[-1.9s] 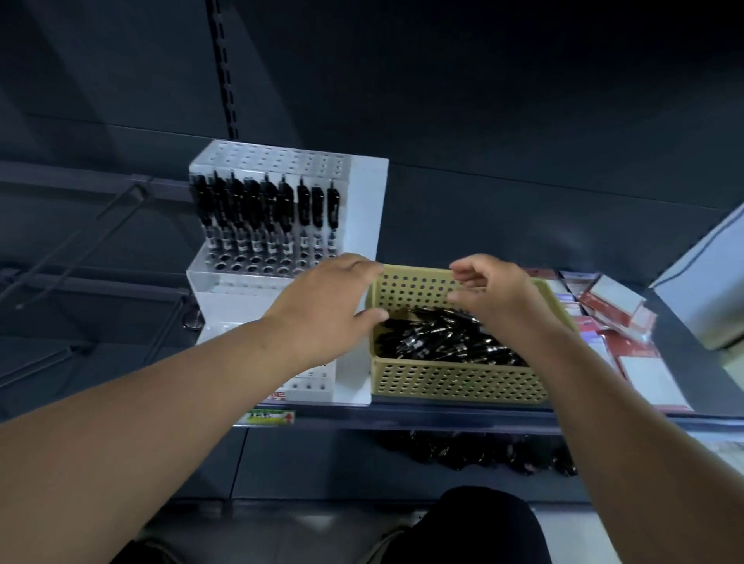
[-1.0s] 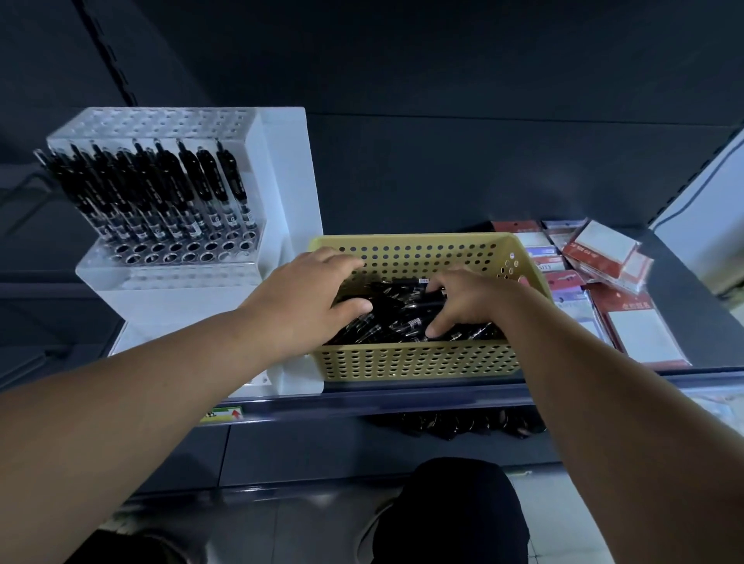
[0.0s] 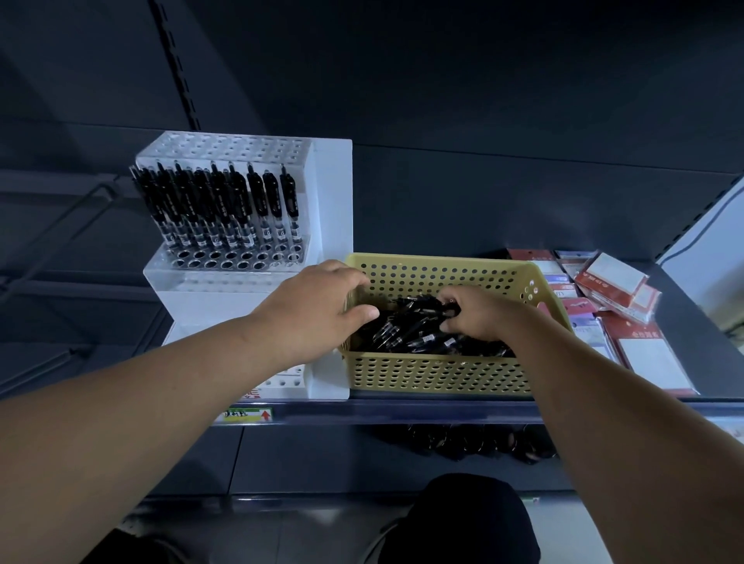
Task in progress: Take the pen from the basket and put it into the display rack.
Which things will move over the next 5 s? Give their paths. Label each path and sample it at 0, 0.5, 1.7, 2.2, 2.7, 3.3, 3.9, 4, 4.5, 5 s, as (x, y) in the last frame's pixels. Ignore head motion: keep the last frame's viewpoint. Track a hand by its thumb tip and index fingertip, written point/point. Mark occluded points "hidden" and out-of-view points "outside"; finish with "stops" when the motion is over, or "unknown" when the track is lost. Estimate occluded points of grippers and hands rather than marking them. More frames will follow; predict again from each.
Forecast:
bunch of black pens: (428, 319) (458, 249) (148, 325) (120, 307) (142, 298) (138, 274) (136, 259) (136, 260) (134, 261) (121, 265)
black retractable pen: hidden hidden hidden hidden (212, 317) (269, 210) (250, 183) (255, 183) (256, 211) (254, 217)
left hand: (379, 305)/(372, 276) (396, 288)/(385, 262) (163, 334)/(163, 347) (144, 298)/(160, 309) (164, 310)/(170, 318) (157, 279)/(160, 288) (152, 269)/(160, 272) (152, 269)/(161, 273) (151, 272)/(159, 274) (134, 272)/(148, 272)
right hand: (440, 326)/(436, 299) (451, 213)/(446, 217) (225, 288)/(233, 296) (174, 385)/(105, 348) (228, 274)/(234, 281) (276, 190)/(269, 191) (254, 159)/(259, 171) (255, 158)/(264, 173) (254, 193)/(267, 213) (250, 199)/(265, 212)

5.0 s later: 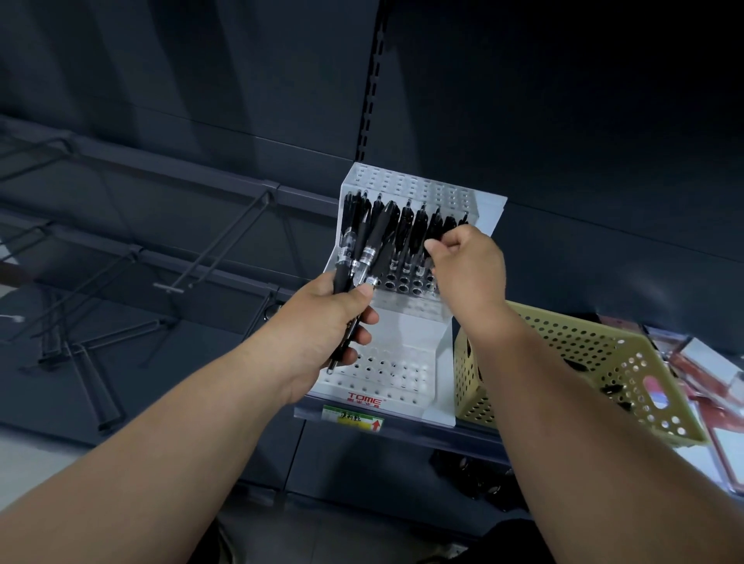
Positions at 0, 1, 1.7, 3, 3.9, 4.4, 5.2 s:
bunch of black pens: (359, 277) (415, 314) (389, 294) (368, 276) (374, 288) (358, 277) (355, 266)
black retractable pen: hidden (443, 285) (454, 248) (444, 250) hidden hidden hidden
black retractable pen: hidden hidden hidden hidden (459, 313) (429, 304) (479, 236)
left hand: (370, 285)/(377, 286) (409, 328)/(391, 331) (385, 303)/(372, 313) (369, 298)/(370, 294) (392, 312)/(391, 314) (373, 297)/(375, 299) (372, 268)/(364, 290)
right hand: (433, 235)/(438, 248) (458, 255)/(476, 214) (494, 231)/(485, 214) (450, 245)/(452, 238) (495, 305)/(491, 292) (427, 319)/(410, 286) (494, 217)/(487, 212)

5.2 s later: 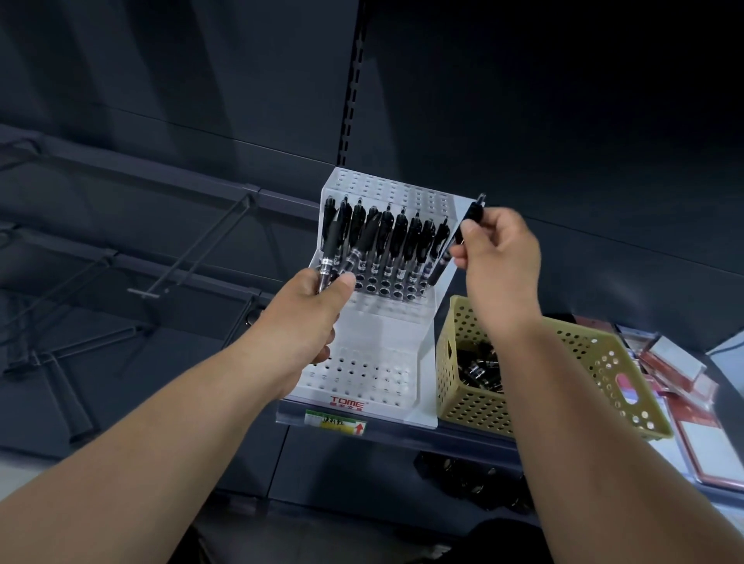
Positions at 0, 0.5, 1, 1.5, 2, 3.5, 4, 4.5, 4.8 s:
black retractable pen: (457, 240) (436, 253) (435, 254) hidden hidden hidden hidden hidden hidden
black retractable pen: hidden hidden hidden (363, 296) (375, 313) (328, 244) hidden hidden hidden
black retractable pen: hidden hidden hidden (332, 283) (322, 274) (264, 279) (286, 290) (325, 303) (336, 300)
left hand: (352, 272)/(344, 293) (338, 294)/(340, 299) (343, 300)/(348, 302) (359, 299)/(349, 313) (321, 286)/(335, 307) (258, 286)/(261, 292) (268, 301)/(260, 295) (304, 306)/(304, 295) (323, 296)/(327, 287)
right hand: (471, 222)/(464, 217) (447, 243)/(441, 240) (441, 244)/(444, 247) (384, 303)/(369, 281) (371, 312)/(358, 301) (328, 233)/(332, 242) (334, 252)/(327, 250) (345, 306)/(330, 297) (342, 307)/(331, 295)

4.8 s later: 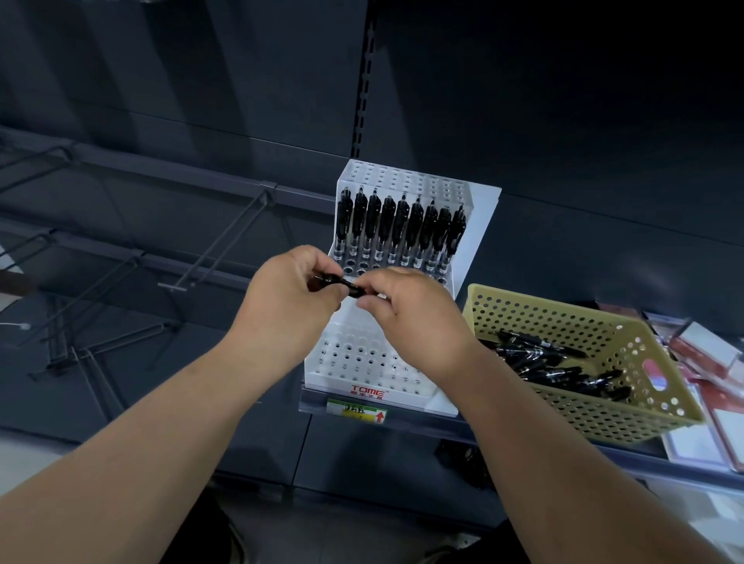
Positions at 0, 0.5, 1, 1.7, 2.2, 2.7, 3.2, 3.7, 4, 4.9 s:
black retractable pen: (355, 288) (389, 216) (359, 213) (353, 234) (357, 238) hidden hidden hidden hidden hidden
left hand: (341, 284)/(345, 275) (330, 270)/(320, 245) (337, 269)/(326, 263) (328, 265)/(327, 249) (328, 267)/(327, 251) (375, 280)/(364, 240) (499, 322)/(490, 275) (528, 364)/(512, 302) (527, 371)/(508, 304) (524, 365)/(505, 309)
right hand: (360, 296)/(349, 285) (384, 211)/(388, 201) (362, 206)/(363, 207) (358, 230)/(362, 247) (357, 238)/(358, 249) (409, 264)/(408, 245) (543, 326)/(544, 293) (540, 371)/(525, 327) (527, 380)/(500, 332) (523, 379)/(514, 361)

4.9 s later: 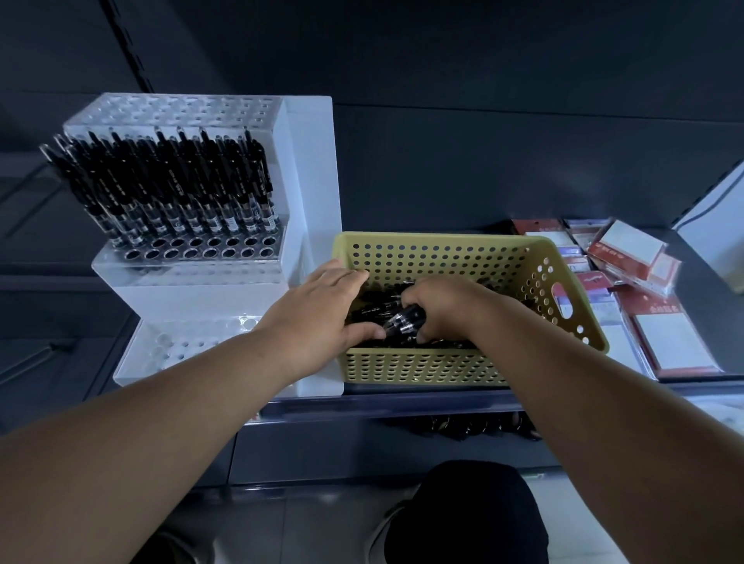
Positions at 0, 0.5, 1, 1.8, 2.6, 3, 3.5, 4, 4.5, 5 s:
bunch of black pens: (398, 319) (438, 218) (277, 187) (84, 386) (14, 374) (4, 362) (17, 362) (9, 363) outside outside
black retractable pen: hidden hidden hidden (177, 289) (83, 207) (87, 176) (94, 175) (132, 201) (140, 214) hidden
left hand: (390, 326)/(371, 259) (395, 298)/(331, 210) (252, 123)/(296, 177) (149, 318)/(149, 329) (12, 255)/(48, 304) outside/(19, 293) outside/(32, 305) (14, 261)/(13, 305) outside/(20, 308) (17, 272)/(50, 301)
right hand: (416, 334)/(407, 314) (444, 251)/(450, 236) (293, 270)/(305, 263) (177, 227)/(159, 210) (93, 152)/(69, 135) (85, 128)/(50, 108) (79, 131)/(80, 117) (134, 180)/(137, 178) (134, 193)/(142, 209) (29, 260)/outside

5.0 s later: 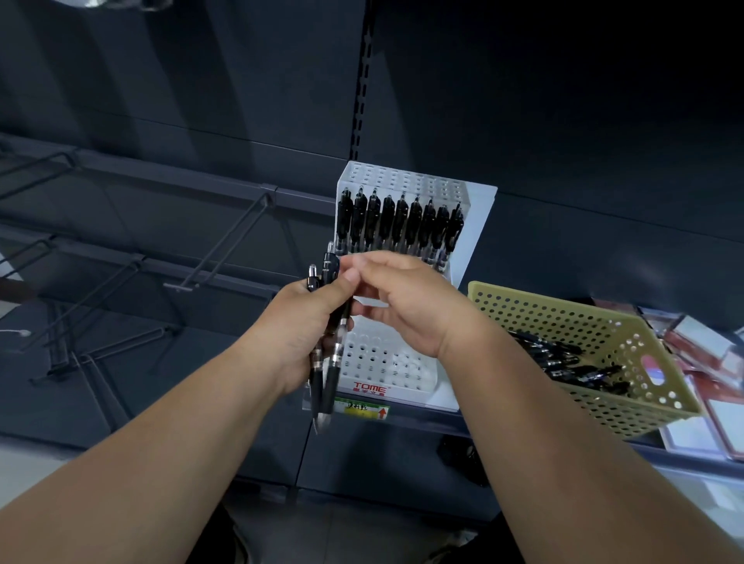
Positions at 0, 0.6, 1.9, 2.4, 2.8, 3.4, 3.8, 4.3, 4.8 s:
bunch of black pens: (325, 337) (329, 343) (316, 289) (321, 301) hidden hidden hidden hidden hidden
black retractable pen: hidden (384, 291) (387, 236) (383, 243) hidden hidden hidden hidden hidden
black retractable pen: hidden hidden hidden hidden (353, 320) (416, 227) (406, 231) (399, 243) hidden
black retractable pen: hidden hidden hidden hidden (313, 321) (322, 315) (325, 302) (325, 313) (356, 329)
left hand: (359, 269)/(364, 290) (383, 297)/(374, 300) (319, 287)/(330, 281) (327, 288)/(336, 281) (356, 301)/(359, 298) (348, 253)/(362, 275) (347, 254)/(363, 252) (345, 263)/(357, 259) (355, 273)/(358, 278)
right hand: (353, 263)/(338, 266) (419, 245)/(415, 249) (385, 221)/(383, 222) (386, 226)/(388, 235) (358, 263)/(352, 262) (434, 196)/(426, 190) (414, 207)/(409, 199) (402, 222)/(403, 225) (379, 267)/(378, 261)

